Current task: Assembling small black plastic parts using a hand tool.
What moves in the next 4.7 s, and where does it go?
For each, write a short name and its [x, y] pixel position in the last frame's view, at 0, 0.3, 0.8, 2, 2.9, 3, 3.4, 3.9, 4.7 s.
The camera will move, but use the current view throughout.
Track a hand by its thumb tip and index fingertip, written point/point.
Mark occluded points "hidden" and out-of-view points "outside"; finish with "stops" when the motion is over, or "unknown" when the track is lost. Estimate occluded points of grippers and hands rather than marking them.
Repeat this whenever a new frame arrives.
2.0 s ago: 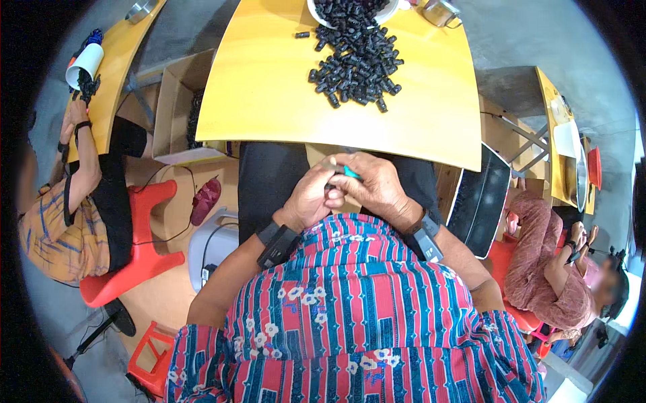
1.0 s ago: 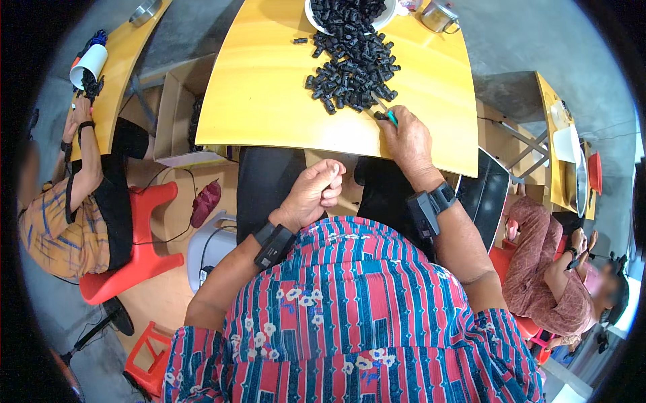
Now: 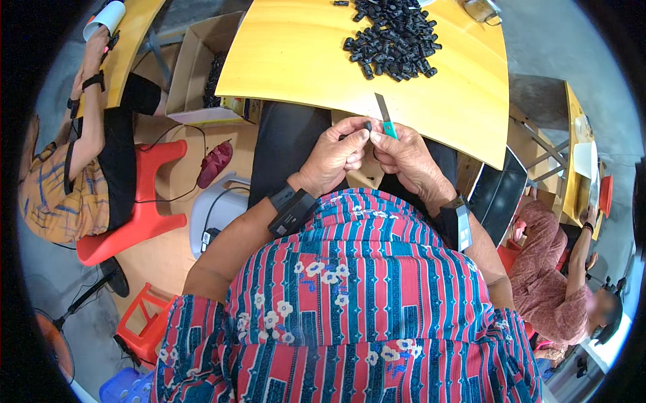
green-handled utility knife: [389, 126] [390, 127] [387, 127] [394, 128] [393, 131] [389, 133] [393, 131] [368, 140] [367, 139]
left hand: [364, 133]/[374, 123] [362, 129]/[371, 124] [357, 126]/[369, 123] [359, 128]/[371, 125] [358, 129]/[370, 133] [359, 130]/[371, 134] [357, 127]/[366, 133] stops
right hand: [373, 133]/[371, 136] [374, 133]/[372, 138] [375, 131]/[370, 135] [368, 136]/[375, 137] [363, 146]/[371, 122] [360, 150]/[365, 125] [371, 136]/[377, 125] [362, 148]/[373, 142] [363, 144]/[374, 143]

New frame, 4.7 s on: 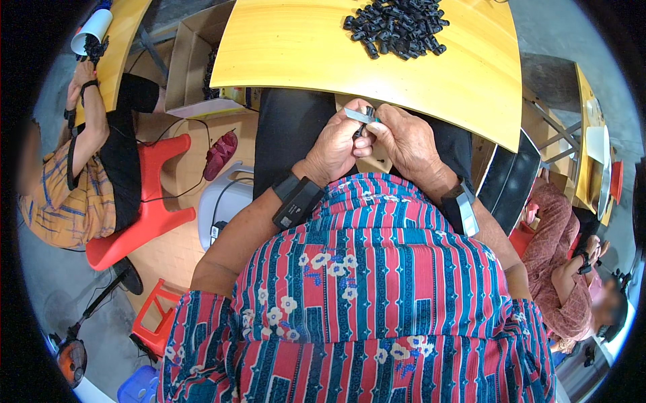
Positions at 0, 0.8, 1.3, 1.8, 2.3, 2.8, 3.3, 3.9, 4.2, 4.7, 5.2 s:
green-handled utility knife: [374, 121] [397, 119] [382, 137] [376, 124] [374, 123] [373, 117] [372, 124] [371, 115] [398, 109] [376, 121] [386, 119]
small black plastic part: [369, 112] [364, 113] [361, 109] [369, 114] [370, 115] [370, 112] [369, 115] [365, 111] [362, 116] [355, 106] [360, 114]
left hand: [362, 111]/[370, 116] [356, 105]/[372, 106] [355, 105]/[367, 109] [364, 117]/[370, 117] [364, 118]/[371, 119] [364, 114]/[371, 116] [364, 117]/[373, 119] [361, 111]/[367, 117] [356, 109]/[363, 119] [350, 97]/[359, 103] [354, 104]/[366, 105]
right hand: [370, 126]/[382, 125] [383, 122]/[381, 106] [368, 141]/[369, 116] [370, 133]/[384, 129] [366, 144]/[381, 130] [371, 123]/[380, 125] [371, 140]/[382, 127] [373, 120]/[377, 126] [398, 109]/[383, 119] [371, 126]/[362, 99] [368, 124]/[370, 98]

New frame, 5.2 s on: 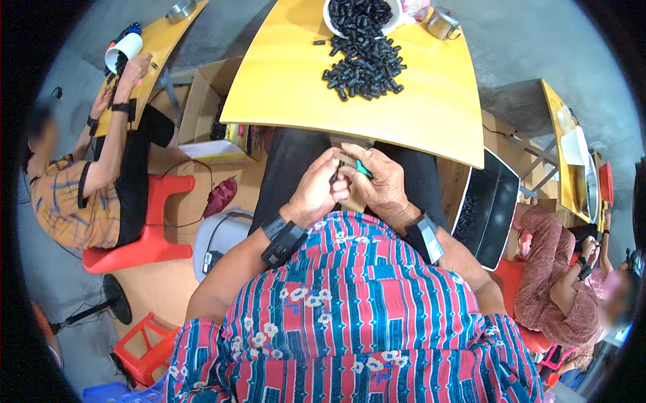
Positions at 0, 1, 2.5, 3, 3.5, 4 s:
green-handled utility knife: [361, 167] [421, 100] [381, 168] stops
small black plastic part: [340, 165] [343, 187] hidden hidden hidden hidden
small black plastic part: hidden [409, 94] [360, 181] stops
left hand: [335, 156]/[345, 157] [339, 161]/[351, 178] [343, 172]/[354, 189] [349, 181]/[354, 190] [352, 182]/[354, 190] [354, 180]/[357, 186]
right hand: [346, 173]/[347, 149] [417, 105]/[419, 92] [366, 186]/[358, 173] [368, 187]/[358, 171] [365, 189]/[358, 172] [370, 186]/[360, 175]

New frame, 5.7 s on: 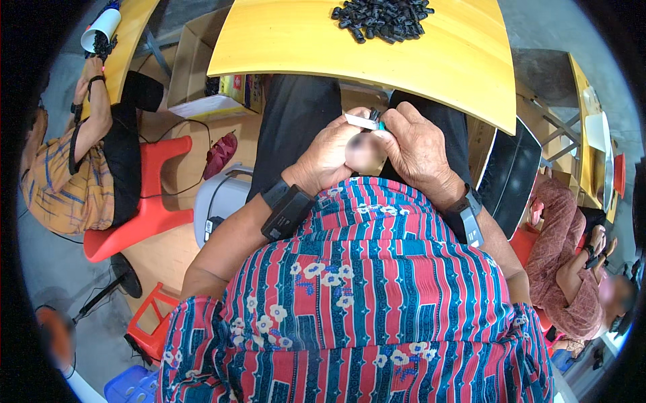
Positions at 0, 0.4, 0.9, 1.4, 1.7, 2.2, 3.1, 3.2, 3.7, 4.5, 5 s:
green-handled utility knife: [380, 126] [380, 126] [380, 125] [381, 125] [384, 119] [381, 131] [380, 130] [380, 130] [379, 128] [401, 110] [392, 133]
left hand: [363, 114]/[368, 119] [362, 114]/[370, 122] [364, 117]/[373, 121] [365, 118]/[373, 123] [370, 124]/[379, 133] [366, 121]/[371, 127] [364, 125]/[370, 125] [366, 125]/[372, 123] [364, 124]/[374, 119] [366, 117]/[371, 131] [362, 113]/[371, 116]
right hand: [375, 135]/[388, 128] [376, 135]/[388, 130] [378, 134]/[389, 132] [378, 133]/[388, 134] [379, 127]/[389, 131] [378, 141]/[388, 136] [378, 139]/[387, 136] [377, 139]/[386, 135] [375, 137]/[385, 137] [400, 115]/[391, 122] [384, 134]/[377, 110]

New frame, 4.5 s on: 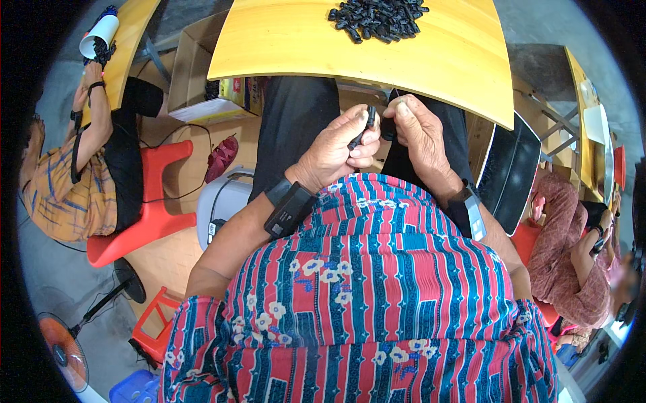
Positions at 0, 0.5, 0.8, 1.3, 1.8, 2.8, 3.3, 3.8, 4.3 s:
green-handled utility knife: [400, 106] [392, 129] [394, 133] [397, 111] [383, 118] [410, 113] [395, 122] [399, 59] [384, 56]
small black plastic part: [370, 117] [367, 109] [369, 108] [369, 110] [374, 107] [379, 113] [370, 135] [375, 127] [378, 140]
small black plastic part: [354, 35] [354, 35] [354, 35] [354, 35] [354, 35] [354, 35] [354, 35] [354, 35] [366, 48]
left hand: [365, 113]/[371, 127] [361, 110]/[370, 113] [359, 107]/[368, 114] [362, 108]/[373, 114] [366, 111]/[371, 114] [372, 111]/[384, 120] [365, 118]/[375, 131] [370, 115]/[386, 125] [375, 118]/[385, 134]
right hand: [399, 110]/[390, 119] [384, 131]/[376, 106] [389, 130]/[379, 114] [392, 119]/[391, 108] [377, 126]/[391, 123] [383, 118]/[384, 111] [379, 128]/[382, 118] [382, 60]/[386, 50] [377, 59]/[381, 51]

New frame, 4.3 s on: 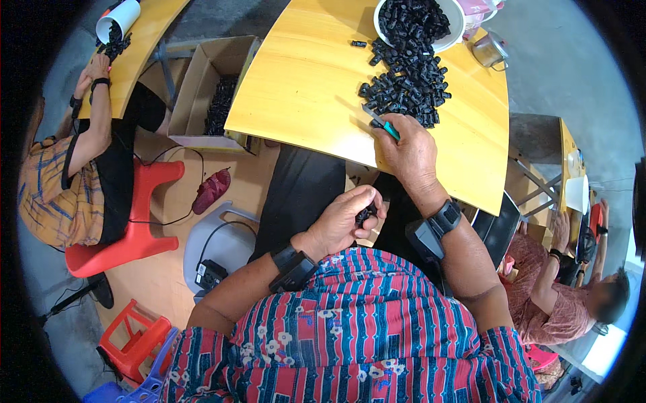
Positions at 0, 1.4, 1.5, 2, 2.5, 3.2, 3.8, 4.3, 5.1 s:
green-handled utility knife: [389, 128] [405, 174] [397, 176] [386, 183] [380, 181] [372, 184] stops
small black plastic part: [376, 124] [377, 187] [371, 187] [368, 192] [369, 189] [372, 178] [373, 181] stops
left hand: [370, 190]/[376, 206] [363, 179]/[370, 180] [359, 179]/[368, 180] [360, 173]/[376, 172] [358, 174]/[369, 180] stops
right hand: [381, 131]/[386, 122] [372, 189]/[388, 174] [366, 189]/[382, 175] [358, 200]/[365, 174] [362, 194]/[369, 171] [367, 192]/[377, 191] [368, 194]/[378, 191] [369, 195]/[378, 193] [373, 194]/[377, 194]

